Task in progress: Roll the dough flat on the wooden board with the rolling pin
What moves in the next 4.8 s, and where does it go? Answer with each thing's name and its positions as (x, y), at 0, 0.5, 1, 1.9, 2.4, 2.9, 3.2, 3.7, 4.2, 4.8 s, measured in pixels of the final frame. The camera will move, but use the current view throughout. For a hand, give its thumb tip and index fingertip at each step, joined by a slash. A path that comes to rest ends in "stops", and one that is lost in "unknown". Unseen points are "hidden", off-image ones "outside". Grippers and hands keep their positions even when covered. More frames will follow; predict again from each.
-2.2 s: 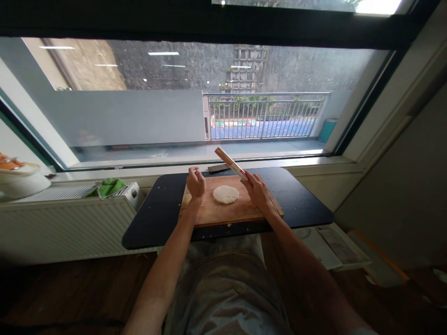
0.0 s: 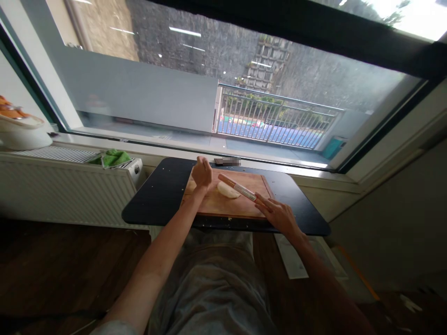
wooden rolling pin with label: (242, 190) (244, 193) (251, 202) (244, 192) (230, 185) stops
left hand: (211, 161)/(205, 158) (203, 157)/(205, 159) (203, 158)/(205, 160) (216, 160)/(217, 166) (219, 169)/(216, 173) (217, 174)/(215, 176) (216, 177)/(214, 180) stops
right hand: (258, 204)/(254, 192) (261, 210)/(258, 198) (266, 218)/(262, 208) (261, 208)/(261, 201) (246, 178)/(242, 178) (237, 182)/(234, 178) (239, 183)/(238, 183) (240, 182)/(239, 181) (240, 182)/(239, 176) (240, 183)/(240, 185)

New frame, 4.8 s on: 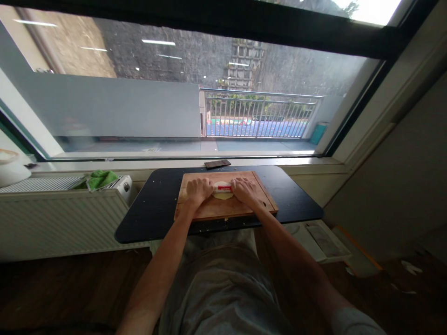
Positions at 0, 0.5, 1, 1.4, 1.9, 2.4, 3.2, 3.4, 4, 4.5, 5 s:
wooden rolling pin with label: (222, 188) (224, 191) (223, 189) (224, 189) (224, 192) (222, 187) (220, 189) (220, 192) (218, 196) (219, 194) (218, 191)
left hand: (210, 181)/(206, 186) (211, 184)/(206, 189) (210, 181)/(205, 178) (212, 182)/(207, 176) (213, 184)/(212, 181) (212, 180)/(212, 176) (203, 182)/(204, 182) (202, 187)/(204, 186) (203, 193)/(204, 192) (207, 196)/(202, 192) (206, 189)/(202, 184)

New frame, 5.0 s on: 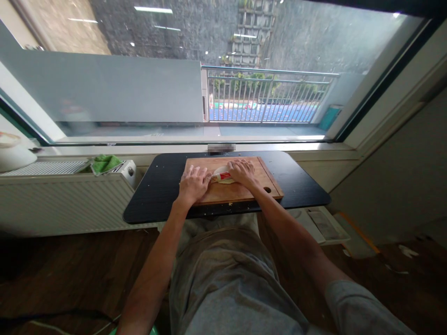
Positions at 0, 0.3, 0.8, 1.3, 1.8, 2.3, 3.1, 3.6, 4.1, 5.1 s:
left hand: (210, 174)/(206, 169) (208, 169)/(206, 167) (208, 170)/(206, 168) (212, 174)/(211, 173) (211, 173)/(210, 177) (207, 172)/(207, 170) (211, 163)/(208, 166) (209, 160)/(206, 164) (207, 160)/(205, 161) (203, 162)/(212, 160)
right hand: (230, 163)/(229, 168) (230, 163)/(228, 165) (225, 159)/(224, 161) (222, 157)/(220, 157) (225, 157)/(226, 162) (230, 160)/(229, 163) (237, 166)/(236, 161) (235, 158)/(235, 158) (233, 156)/(235, 159) (233, 162)/(229, 164)

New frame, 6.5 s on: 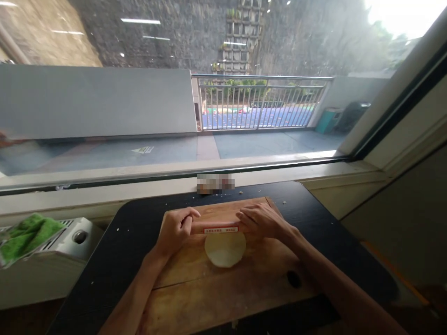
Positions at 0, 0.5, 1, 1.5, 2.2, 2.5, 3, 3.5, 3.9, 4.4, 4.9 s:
wooden rolling pin with label: (221, 228) (221, 235) (222, 240) (223, 236) (221, 241) (223, 241) (224, 241) (223, 243) stops
left hand: (190, 219)/(199, 221) (199, 224)/(193, 239) (202, 227)/(208, 214) (224, 222)/(226, 204) (229, 241)/(228, 217) (214, 224)/(217, 212) (213, 218)/(215, 212) (216, 225)/(215, 212) (217, 230)/(217, 214) (214, 222)/(214, 214) (223, 251)/(222, 216)
right hand: (237, 215)/(248, 226) (241, 233)/(247, 237) (241, 236)/(230, 217) (225, 221)/(222, 204) (225, 228)/(223, 211) (230, 227)/(222, 212) (230, 222)/(225, 218) (230, 224)/(224, 218) (224, 260)/(218, 222) (228, 228)/(223, 224) (225, 260)/(217, 222)

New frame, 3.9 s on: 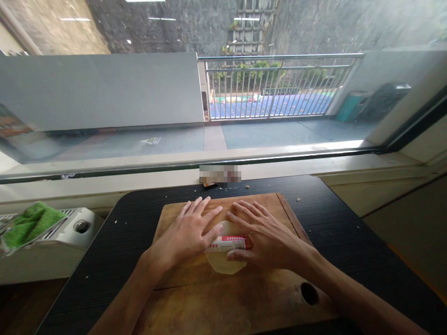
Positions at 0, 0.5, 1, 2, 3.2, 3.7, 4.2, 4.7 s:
wooden rolling pin with label: (228, 243) (226, 240) (226, 243) (225, 243) (223, 232) (225, 240) (222, 234) (224, 241)
left hand: (220, 226)/(220, 208) (217, 217)/(217, 208) (225, 250)/(226, 211) (209, 213)/(213, 203) (205, 195)/(205, 198) (210, 212)/(208, 200) (202, 199)/(203, 201) (209, 209)/(207, 204)
right hand: (225, 261)/(221, 218) (232, 225)/(226, 220) (227, 261)/(219, 218) (237, 224)/(226, 216) (234, 212)/(227, 202) (235, 222)/(229, 206) (230, 212)/(227, 201) (234, 218)/(228, 209)

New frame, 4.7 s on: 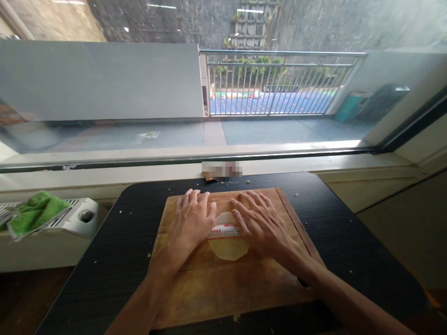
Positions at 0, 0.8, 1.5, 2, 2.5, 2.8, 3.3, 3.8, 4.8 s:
wooden rolling pin with label: (226, 232) (224, 229) (223, 231) (225, 226) (227, 220) (227, 222) (225, 222) stops
left hand: (212, 202)/(209, 197) (202, 202)/(202, 197) (203, 206)/(202, 218) (206, 205)/(202, 214) (208, 204)/(205, 206) (209, 204)/(205, 205) (205, 208)/(203, 207) (198, 218)/(198, 218) (198, 213)/(196, 215)
right hand: (236, 210)/(230, 202) (232, 208)/(229, 207) (231, 209)/(226, 204) (238, 204)/(237, 209) (266, 208)/(253, 210) (265, 209)/(252, 213) (264, 210)/(253, 216) (262, 210)/(254, 215) (266, 210)/(257, 216)

